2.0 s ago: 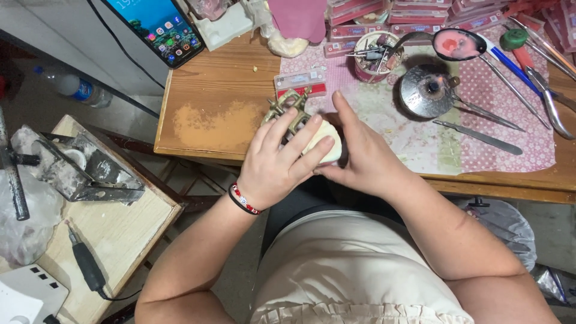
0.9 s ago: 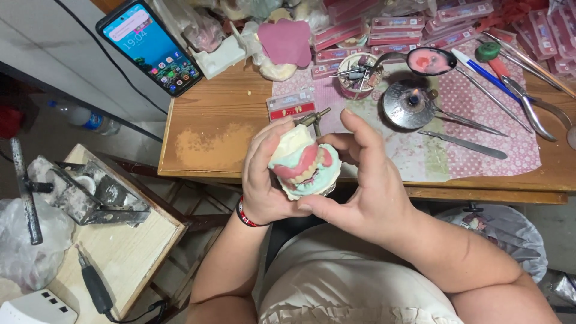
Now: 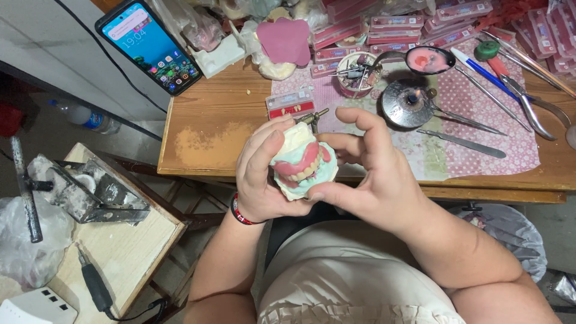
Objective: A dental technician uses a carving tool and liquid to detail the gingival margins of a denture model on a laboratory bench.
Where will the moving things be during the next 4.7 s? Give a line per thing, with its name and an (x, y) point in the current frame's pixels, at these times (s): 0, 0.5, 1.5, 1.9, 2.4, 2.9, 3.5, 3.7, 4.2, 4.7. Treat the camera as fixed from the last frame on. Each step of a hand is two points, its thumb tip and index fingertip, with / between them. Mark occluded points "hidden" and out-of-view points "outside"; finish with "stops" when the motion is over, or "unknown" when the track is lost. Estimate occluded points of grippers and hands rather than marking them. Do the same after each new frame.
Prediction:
metal articulator with upper denture cast: (299, 147) (303, 144) (301, 148) (296, 133) (299, 127) (295, 119) (304, 122) (309, 122) (309, 118) (313, 124)
lower denture cast: (311, 176) (311, 173) (312, 178) (304, 159) (306, 154) (303, 146) (312, 149) (315, 149) (316, 142) (320, 147)
left hand: (321, 190)/(280, 136) (328, 181)/(287, 126) (319, 189)/(282, 133) (308, 166)/(282, 119) (312, 164)/(285, 108) (311, 166)/(277, 100) (320, 157)/(292, 104) (324, 157)/(297, 106) (321, 159)/(297, 97) (320, 162)/(304, 109)
right hand: (314, 197)/(341, 118) (324, 187)/(347, 123) (358, 176)/(394, 123) (383, 146)/(379, 139) (380, 151)/(379, 143) (386, 150)/(386, 141) (382, 153)/(379, 148) (372, 149)/(372, 135) (334, 157)/(344, 120) (319, 160)/(340, 119)

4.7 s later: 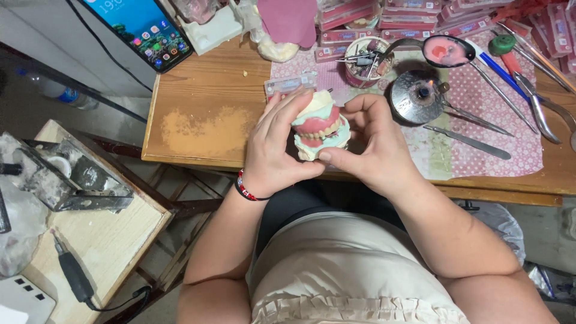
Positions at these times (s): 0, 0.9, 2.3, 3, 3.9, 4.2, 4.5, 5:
metal articulator with upper denture cast: (316, 114) (299, 115) (222, 101) stops
lower denture cast: (324, 140) (324, 144) (357, 151) (381, 117) (371, 119) (372, 121) (372, 121) (376, 114)
metal wax carving tool: (477, 119) (477, 119) (477, 119) (534, 108) (511, 78) (514, 74) (508, 80) (491, 88)
left hand: (322, 157)/(309, 98) (287, 129)/(301, 84) (356, 161)/(354, 148) (372, 125)/(382, 111) (368, 137)/(376, 114) (368, 137)/(375, 115) (374, 131)/(375, 116) (373, 121)/(376, 114)
right hand: (323, 156)/(347, 111) (320, 163)/(349, 123) (388, 169)/(413, 128) (516, 104)/(527, 102) (524, 68)/(500, 69) (533, 66)/(509, 66) (525, 75)/(503, 71) (510, 78)/(489, 80)

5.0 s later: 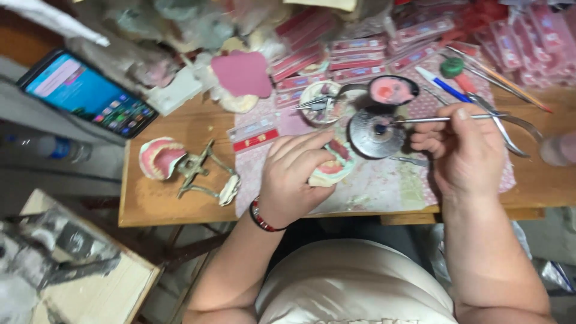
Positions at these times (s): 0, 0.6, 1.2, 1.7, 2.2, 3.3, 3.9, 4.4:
metal wax carving tool: (443, 119) (438, 135) (418, 196) (416, 210) (414, 212) (457, 115) (455, 111) (454, 109)
left hand: (330, 170)/(331, 164) (322, 166)/(330, 163) (330, 189)/(328, 168) (331, 195)/(327, 167) (331, 187)/(327, 169) (341, 169)/(336, 167) stops
right hand: (457, 110)/(440, 112) (459, 128)/(441, 129) (431, 205)/(419, 191) (429, 220)/(417, 207) (424, 227)/(411, 208) (464, 113)/(449, 109) (468, 106)/(451, 104) (473, 104)/(450, 104)

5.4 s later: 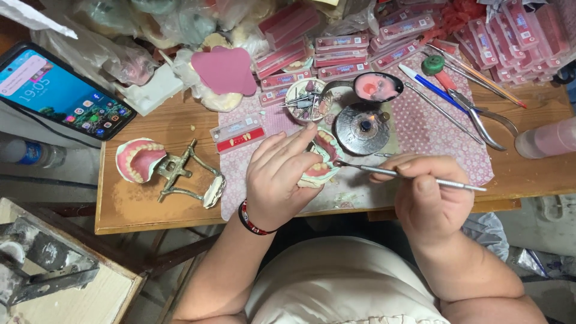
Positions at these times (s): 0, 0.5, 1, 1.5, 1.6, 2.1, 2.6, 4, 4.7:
lower denture cast: (320, 160) (319, 161) (320, 160) (321, 160) (321, 160) (320, 160) (321, 160) (303, 156) (304, 157)
metal wax carving tool: (409, 176) (404, 193) (403, 204) (399, 207) (398, 208) (400, 206) (468, 114) (420, 143) (420, 143)
left hand: (324, 182)/(318, 163) (321, 176)/(319, 164) (323, 179)/(319, 164) (328, 166)/(320, 163) (328, 165)/(321, 163) (328, 165)/(320, 164) (314, 169)/(319, 162) (310, 168)/(304, 157) (309, 170)/(305, 158)
right hand: (422, 179)/(405, 171) (416, 198)/(402, 187) (409, 209)/(395, 199) (404, 219)/(390, 202) (402, 219)/(386, 201) (404, 216)/(391, 200) (469, 111)/(459, 107) (346, 175)/(341, 171) (344, 171)/(345, 168)

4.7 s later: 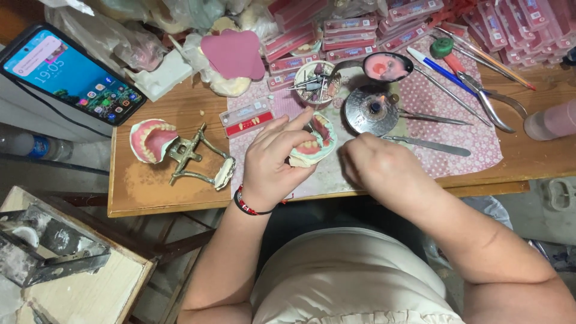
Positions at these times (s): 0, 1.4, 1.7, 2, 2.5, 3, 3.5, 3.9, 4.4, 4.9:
lower denture cast: (313, 140) (314, 148) (314, 148) (315, 148) (314, 152) stops
right hand: (352, 156)/(353, 152) (325, 142)/(344, 112) (327, 145)/(344, 114) (340, 130)/(355, 110) (333, 153)/(323, 141) (332, 157)/(326, 144) (331, 158)/(328, 146) (331, 157)/(328, 147) (337, 155)/(329, 138) (335, 158)/(328, 147)

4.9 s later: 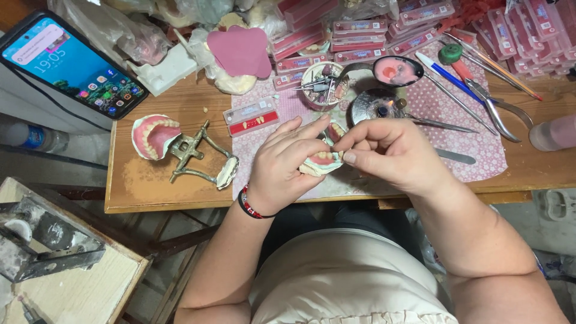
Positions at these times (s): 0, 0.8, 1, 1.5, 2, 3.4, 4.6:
small artificial tooth: (337, 156) (337, 156) (336, 156) (339, 156) (337, 155) (322, 169) (336, 173)
left hand: (328, 161)/(327, 152) (327, 163)/(327, 152) (327, 163)/(327, 152) (329, 163)/(327, 153) (328, 163)/(326, 152) (334, 179)/(324, 157) (325, 164)/(329, 160)
right hand: (345, 161)/(338, 149) (343, 156)/(340, 150) (341, 154)/(338, 148) (349, 147)/(337, 142) (343, 157)/(336, 146) (352, 173)/(365, 123) (338, 178)/(358, 146)

